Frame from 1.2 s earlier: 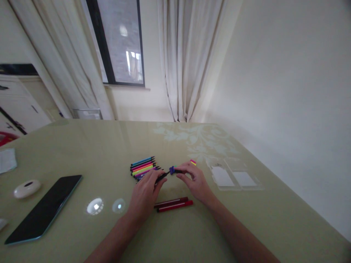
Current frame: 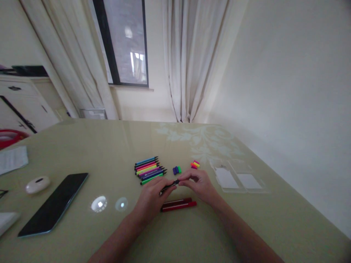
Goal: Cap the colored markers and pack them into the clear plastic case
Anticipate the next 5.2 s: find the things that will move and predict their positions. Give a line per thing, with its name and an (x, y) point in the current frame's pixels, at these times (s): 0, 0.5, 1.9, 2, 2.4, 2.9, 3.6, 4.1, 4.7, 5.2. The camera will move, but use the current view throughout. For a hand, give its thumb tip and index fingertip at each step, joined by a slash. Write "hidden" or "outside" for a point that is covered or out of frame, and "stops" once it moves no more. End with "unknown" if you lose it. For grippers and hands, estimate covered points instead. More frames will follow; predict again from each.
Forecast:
black marker: (167, 187) (172, 188) (170, 198) stops
black marker cap: (177, 181) (179, 184) (183, 195) stops
bright green marker: (151, 180) (151, 180) (163, 181) (164, 178) (166, 176) (169, 179) (169, 181) (170, 194) stops
bright green marker cap: (179, 169) (179, 169) (180, 173) (179, 174) (178, 174) (176, 177) (178, 179) (182, 191) stops
dark blue marker: (154, 176) (154, 176) (154, 176) (154, 176) (154, 176) (154, 176) (154, 176) (161, 172) (163, 175) (166, 173)
dark blue marker cap: (177, 170) (177, 170) (177, 170) (177, 170) (177, 170) (177, 170) (177, 170) (179, 168) (184, 167) (180, 167)
left hand: (175, 187)/(175, 184) (176, 189)/(177, 186) (159, 180)/(161, 180) (161, 179)/(163, 178) (164, 179)/(165, 176) (168, 180)/(170, 179) (168, 184)/(170, 183) (159, 176)/(161, 177) (158, 177)/(160, 176) (163, 175)/(165, 173)
right hand: (178, 182)/(178, 180) (179, 177)/(179, 180) (179, 174)/(179, 171) (178, 175)/(178, 172) (179, 176)/(178, 172) (178, 178)/(177, 175) (179, 173)/(176, 172) (179, 172)/(177, 173) (184, 168)/(180, 165) (183, 168)/(181, 165)

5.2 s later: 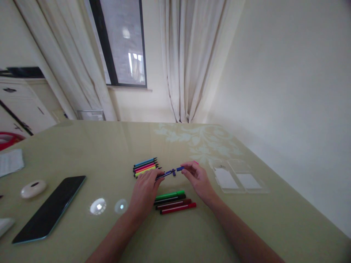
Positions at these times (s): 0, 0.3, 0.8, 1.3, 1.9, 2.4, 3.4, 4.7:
dark blue marker: (165, 175) (166, 174) (166, 173) (167, 173) (169, 175) (169, 176) (171, 187) (167, 193)
dark blue marker cap: (179, 169) (180, 169) (183, 169) (184, 171) (187, 168) (183, 169) (180, 188) (180, 189)
purple marker: (149, 175) (149, 175) (149, 175) (149, 175) (149, 175) (149, 175) (149, 175) (163, 176)
left hand: (162, 177)/(164, 175) (163, 176)/(166, 173) (164, 176)/(166, 173) (164, 177)/(166, 173) (166, 179)/(168, 174) (166, 179)/(168, 175) (168, 189)/(171, 188) (158, 177)/(160, 176)
right hand: (182, 170)/(181, 167) (182, 170)/(181, 167) (185, 168)/(184, 165) (187, 167)/(186, 167) (188, 167)/(186, 164) (186, 167)/(184, 164) (183, 169)/(175, 169) (178, 174)/(176, 173)

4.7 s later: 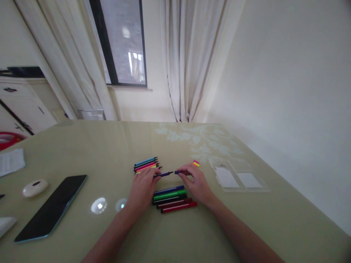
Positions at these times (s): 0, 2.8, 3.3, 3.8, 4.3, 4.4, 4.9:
purple marker: (163, 175) (168, 177) (165, 183) (168, 189) stops
purple marker cap: (178, 172) (181, 172) (178, 182) (181, 185) stops
pink marker: (151, 172) (151, 172) (151, 172) (155, 169) (153, 171) (154, 172) (162, 174)
pink marker cap: (196, 161) (196, 161) (196, 161) (196, 161) (197, 161) (198, 161) (182, 171)
right hand: (179, 173)/(176, 172) (180, 169)/(180, 170) (179, 179)/(177, 181) (194, 164)/(193, 163) (197, 163)/(195, 165) (197, 162)/(195, 163) (180, 172)/(179, 170)

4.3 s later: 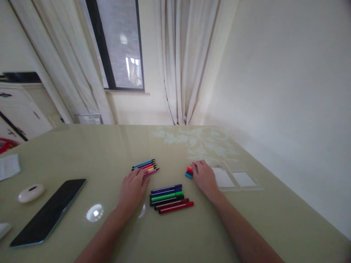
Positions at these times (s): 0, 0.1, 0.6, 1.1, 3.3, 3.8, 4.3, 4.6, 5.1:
pink marker: (151, 173) (151, 174) (160, 176) (163, 177) (163, 183) (165, 186) (167, 180) (167, 180) (166, 186)
pink marker cap: (194, 163) (195, 162) (179, 172) (177, 175) (174, 178) (174, 185) (177, 178) (176, 179) (175, 185)
left hand: (147, 176)/(148, 173) (147, 176)/(148, 175) (156, 176)/(157, 176) (159, 178)/(160, 178) (163, 181)/(163, 182) (163, 183)/(163, 185) (163, 180)/(164, 181) (162, 181)/(164, 182) (163, 184)/(162, 189)
right hand: (194, 164)/(192, 167) (194, 164)/(192, 165) (177, 174)/(177, 172) (175, 176)/(175, 174) unknown

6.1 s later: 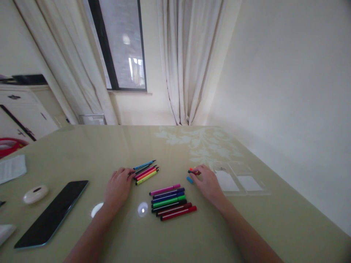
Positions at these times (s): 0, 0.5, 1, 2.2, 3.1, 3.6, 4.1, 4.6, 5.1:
dark green marker: (143, 169) (165, 174) (167, 177) (170, 180) (164, 186) stops
dark green marker cap: (191, 172) (185, 172) (182, 175) (181, 179) (176, 182) stops
light blue marker: (144, 164) (144, 164) (144, 164) (144, 164) (144, 164) (140, 166) (167, 174) (172, 180) (170, 179)
light blue marker cap: (190, 180) hidden hidden hidden (189, 179) (188, 173) (187, 173) (186, 178) (181, 175)
left hand: (133, 172)/(134, 173) (155, 176)/(157, 174) (158, 179)/(161, 178) (161, 182)/(163, 181) (149, 174)/(151, 176) (135, 169)/(136, 169) (157, 177)/(158, 176) (162, 182)/(163, 181) (161, 182)/(163, 181)
right hand: (191, 174)/(192, 174) (186, 174)/(185, 173) (183, 177)/(183, 176) (183, 182)/(183, 181) (190, 179)/(190, 179) (188, 175)/(187, 175) (186, 175)/(185, 172) (184, 181)/(185, 178) (195, 166)/(193, 164)

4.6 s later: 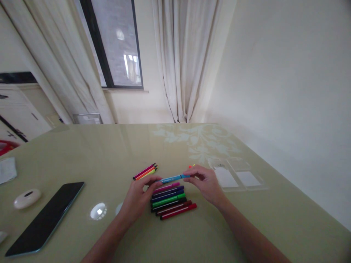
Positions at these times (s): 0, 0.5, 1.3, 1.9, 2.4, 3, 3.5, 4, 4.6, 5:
light blue marker: (172, 179) (169, 178) (164, 183) stops
light blue marker cap: (185, 176) (180, 173) (177, 180) stops
magenta marker: (144, 172) (144, 172) (144, 172) (146, 172) (155, 168) (167, 175) (171, 178) (167, 175) (160, 180) (160, 180)
magenta marker cap: (192, 170) (192, 170) (192, 171) (190, 168) (186, 170) (185, 172) (183, 176) (179, 173) (172, 175) (172, 175)
left hand: (161, 181)/(163, 180) (160, 181)/(162, 180) (147, 176)/(151, 175) (137, 174)/(138, 176) (144, 169)/(147, 169) (156, 176)/(158, 173) (160, 181)/(162, 177) (158, 177)/(159, 175) (147, 174)/(149, 175) (140, 174)/(141, 175)
right hand: (184, 179)/(184, 176) (195, 164)/(192, 161) (193, 171)/(192, 171) (190, 169)/(189, 169) (185, 171)/(185, 172) (183, 175)/(183, 172) (183, 178)/(182, 176) (191, 165)/(188, 165) (191, 170)/(191, 171) (191, 170)/(190, 171)

